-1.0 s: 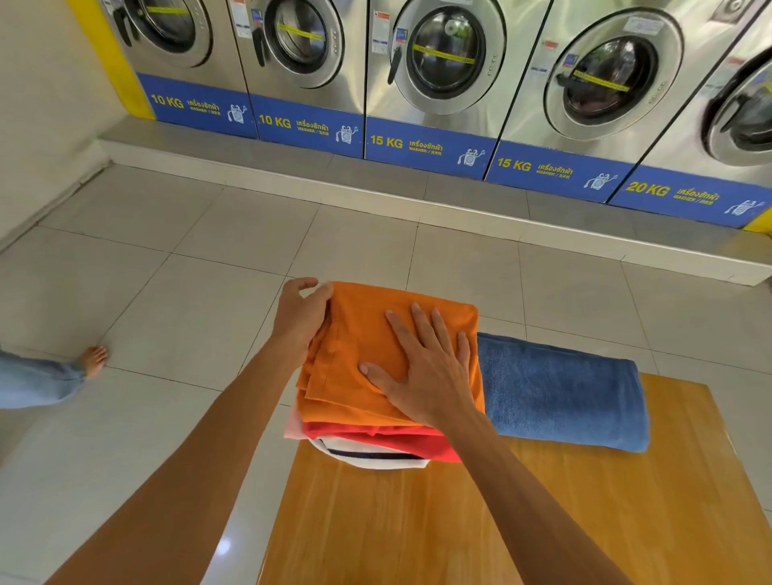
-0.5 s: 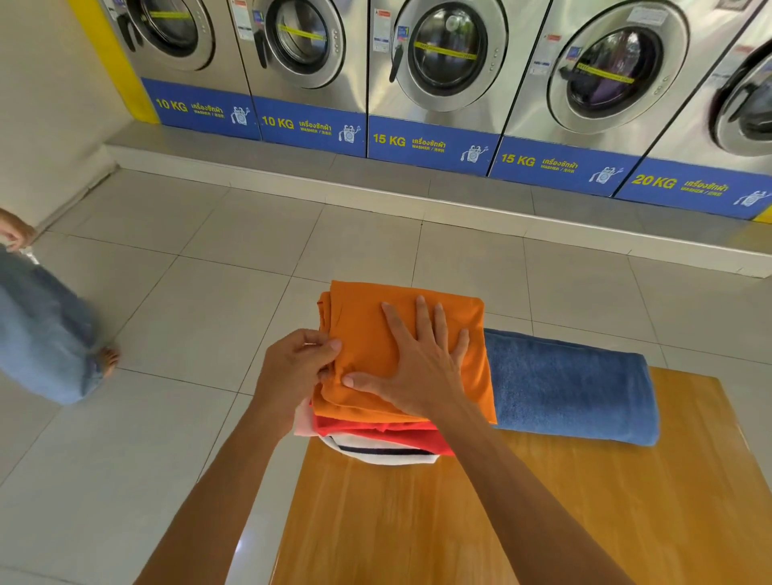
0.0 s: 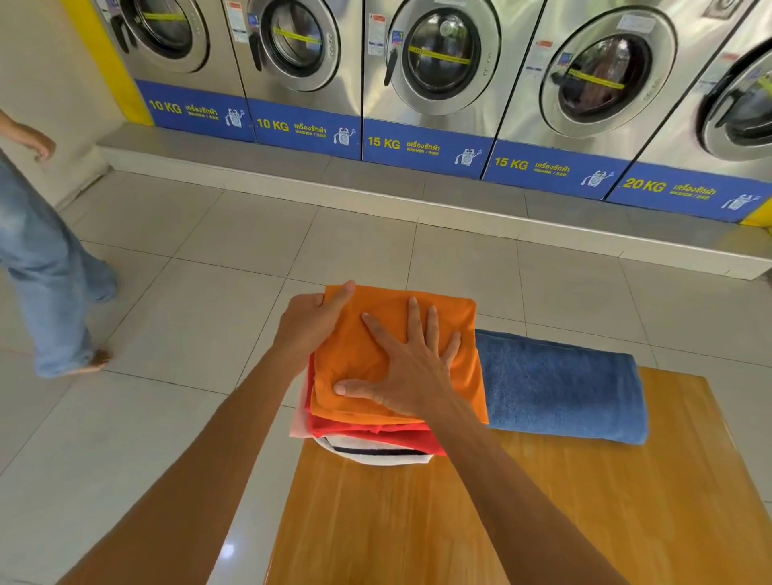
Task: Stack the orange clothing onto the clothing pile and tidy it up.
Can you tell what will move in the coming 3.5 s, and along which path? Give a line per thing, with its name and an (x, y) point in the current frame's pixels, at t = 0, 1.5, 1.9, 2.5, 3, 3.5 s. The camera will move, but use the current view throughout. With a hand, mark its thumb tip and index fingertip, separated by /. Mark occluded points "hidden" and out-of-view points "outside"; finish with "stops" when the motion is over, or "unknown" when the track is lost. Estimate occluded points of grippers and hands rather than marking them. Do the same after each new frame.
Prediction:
left hand: (352, 281)/(345, 306) (409, 318)/(387, 284) (369, 313)/(356, 289) (357, 310)/(341, 286) (394, 331)/(378, 297) (375, 331)/(355, 301)
right hand: (337, 382)/(370, 306) (453, 289)/(458, 309) (473, 288)/(474, 309) (432, 308)/(440, 289) (407, 329)/(418, 302) (425, 336)/(439, 311)

